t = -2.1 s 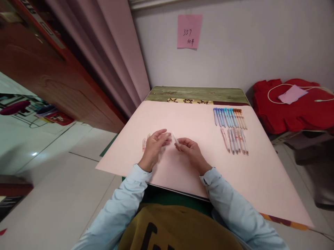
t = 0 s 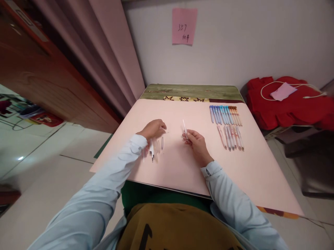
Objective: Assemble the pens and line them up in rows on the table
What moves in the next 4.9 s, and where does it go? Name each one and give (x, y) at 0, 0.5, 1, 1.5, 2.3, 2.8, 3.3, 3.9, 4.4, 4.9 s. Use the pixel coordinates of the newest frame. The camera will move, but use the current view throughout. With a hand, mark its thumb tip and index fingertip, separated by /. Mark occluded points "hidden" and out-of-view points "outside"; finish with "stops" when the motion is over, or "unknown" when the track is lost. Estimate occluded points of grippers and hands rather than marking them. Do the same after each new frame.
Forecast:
white pen refill: (185, 130) (184, 131) (184, 131) (184, 132) (184, 130) (183, 131) (208, 122) hidden hidden hidden
translucent pen grip section: (187, 138) (186, 139) (186, 140) (186, 140) (186, 138) (184, 138) (202, 129) hidden hidden hidden
clear pink-patterned pen barrel: hidden hidden hidden hidden (148, 142) (150, 140) (184, 119) (184, 121) (189, 126) (188, 124)
small pen spring: (167, 133) (166, 126) (166, 126) (166, 126) (166, 126) (166, 126) (166, 126) (166, 126) hidden hidden
left hand: (163, 131)/(166, 131) (144, 139)/(144, 139) (152, 139)/(153, 140) (148, 148)/(143, 152) (146, 151)/(144, 153) (150, 147)/(148, 147) (190, 119)/(189, 124) (188, 122)/(187, 122) (195, 123)/(193, 127) (188, 123)/(189, 123)
right hand: (187, 133)/(185, 132) (186, 134)/(185, 133) (186, 135)/(185, 133) (186, 135)/(184, 134) (186, 135)/(184, 133) (185, 135)/(184, 134) (205, 125)/(206, 125) (201, 124)/(201, 123) (166, 126)/(163, 128) (177, 117)/(176, 118)

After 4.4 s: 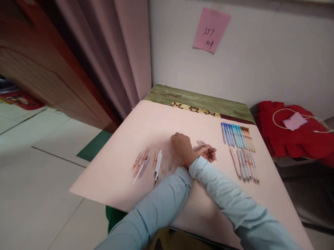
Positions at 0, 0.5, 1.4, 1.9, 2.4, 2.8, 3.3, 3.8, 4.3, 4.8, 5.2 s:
translucent pen grip section: hidden hidden hidden hidden hidden (220, 152) (219, 152) (214, 150) (210, 147) stops
clear pink-patterned pen barrel: (204, 145) (204, 144) (205, 141) (204, 142) (195, 138) (192, 136) (197, 136) (198, 134) (198, 135) (197, 134) (200, 134)
left hand: (213, 145)/(210, 148) (206, 143)/(207, 143) (210, 143)/(209, 143) (208, 143)/(207, 143) (200, 138)/(199, 137) (198, 136)/(198, 136) (206, 139)/(203, 139) (206, 139)/(203, 138) (207, 140)/(204, 139) (207, 139)/(203, 139) (208, 140)/(207, 141)
right hand: (176, 141)/(173, 142) (197, 138)/(196, 137) (218, 147)/(216, 146) (220, 146)/(219, 144) (214, 151)/(214, 152) (218, 151)/(216, 149) (216, 150)/(214, 147) (214, 149)/(213, 150) (211, 150)/(210, 151) (212, 149)/(210, 151) (216, 148)/(210, 153)

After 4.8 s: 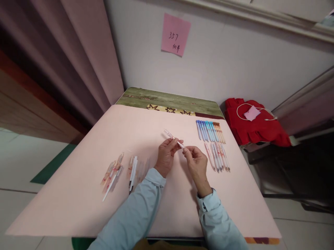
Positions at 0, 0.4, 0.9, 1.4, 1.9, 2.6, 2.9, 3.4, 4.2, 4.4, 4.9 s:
translucent pen grip section: (182, 147) (184, 147) (186, 147) (185, 146) (187, 148) (186, 151) (186, 150) (183, 149) (210, 158) hidden hidden
clear pink-patterned pen barrel: (171, 136) (175, 137) (172, 136) (172, 135) (174, 136) (177, 138) (176, 137) (178, 138) (210, 149) (209, 153) (209, 153)
left hand: (178, 140)/(176, 141) (180, 141)/(180, 142) (179, 140)/(179, 140) (179, 140)/(180, 140) (179, 141)/(180, 141) (181, 142)/(183, 144) (181, 142)/(181, 143) (182, 142)/(181, 144) (185, 146)/(184, 145) (188, 150)/(188, 150) (188, 189)/(190, 191)
right hand: (185, 149)/(184, 151) (188, 148)/(184, 154) (185, 150)/(188, 148) (188, 147)/(187, 151) (185, 149)/(187, 150) (190, 146)/(184, 159) (184, 149)/(185, 152) (183, 149)/(182, 156) (209, 159)/(211, 157) (211, 159)/(213, 159) (212, 161)/(214, 164)

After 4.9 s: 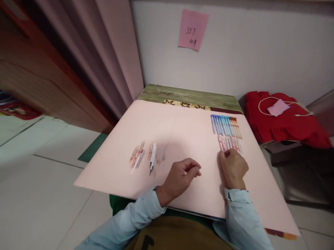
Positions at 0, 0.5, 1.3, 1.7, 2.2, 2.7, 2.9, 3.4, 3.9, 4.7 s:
white pen refill: hidden hidden hidden hidden hidden hidden (153, 155) (171, 155) (180, 149) (182, 148)
left hand: (198, 169)/(201, 171) (119, 154)/(117, 153) (134, 142)/(134, 143) (144, 149)/(142, 152) (154, 163)/(150, 168) (154, 164)/(151, 168) (153, 162)/(151, 166) (169, 163)/(168, 167) (158, 160)/(161, 154) (161, 158)/(166, 147)
right hand: (224, 152)/(226, 155) (218, 152)/(221, 156) (176, 148)/(176, 153) (177, 149)/(176, 153) (177, 149)/(177, 153) (176, 150)/(176, 154) (176, 151)/(175, 155) (171, 157)/(173, 160) (181, 145)/(181, 151) (182, 144)/(182, 148)

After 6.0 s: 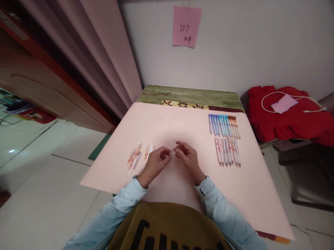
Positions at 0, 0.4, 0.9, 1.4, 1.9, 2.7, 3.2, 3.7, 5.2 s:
white pen refill: (174, 147) (164, 144) (179, 139) (184, 137) (182, 138) (165, 146) (164, 146) (181, 136) hidden
translucent pen grip section: (170, 153) (171, 152) (183, 146) (184, 145) (183, 145) (173, 154) (173, 153) (187, 140) (186, 140)
clear peach-patterned pen barrel: hidden hidden hidden (138, 150) (140, 149) (152, 137) (152, 137) (173, 131) (175, 131)
left hand: (172, 157)/(172, 155) (171, 151)/(167, 151) (147, 146)/(146, 145) (133, 147)/(133, 149) (142, 149)/(138, 152) (152, 136)/(153, 137) (154, 136)/(154, 138) (174, 130)/(174, 132) (178, 131)/(178, 133)
right hand: (177, 149)/(176, 144) (170, 156)/(171, 150) (182, 146)/(181, 144) (184, 145)/(184, 143) (183, 145)/(183, 144) (173, 155)/(171, 154) (174, 154)/(171, 152) (188, 141)/(190, 138) (190, 140)/(187, 144)

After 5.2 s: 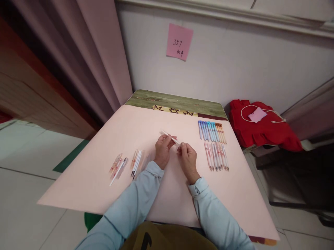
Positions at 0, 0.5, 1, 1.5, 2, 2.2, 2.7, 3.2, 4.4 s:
translucent pen grip section: (178, 144) (178, 144) (177, 143) (175, 146) (204, 160) (204, 161) (206, 164) (208, 167) (208, 167)
clear peach-patterned pen barrel: (167, 135) (167, 135) (169, 136) (170, 134) (202, 150) (205, 152) stops
left hand: (171, 135)/(170, 137) (172, 136)/(170, 137) (173, 136)/(172, 138) (174, 139)/(171, 139) (179, 151)/(178, 149) (184, 161)/(184, 160) (156, 174)/(156, 174) (110, 162)/(111, 164) (134, 163)/(134, 160)
right hand: (183, 145)/(179, 149) (180, 146)/(179, 148) (180, 146)/(179, 151) (177, 149)/(177, 150) (205, 163)/(206, 165) (209, 163)/(211, 165) (204, 162)/(207, 163) (177, 160)/(180, 164) (153, 168)/(152, 160)

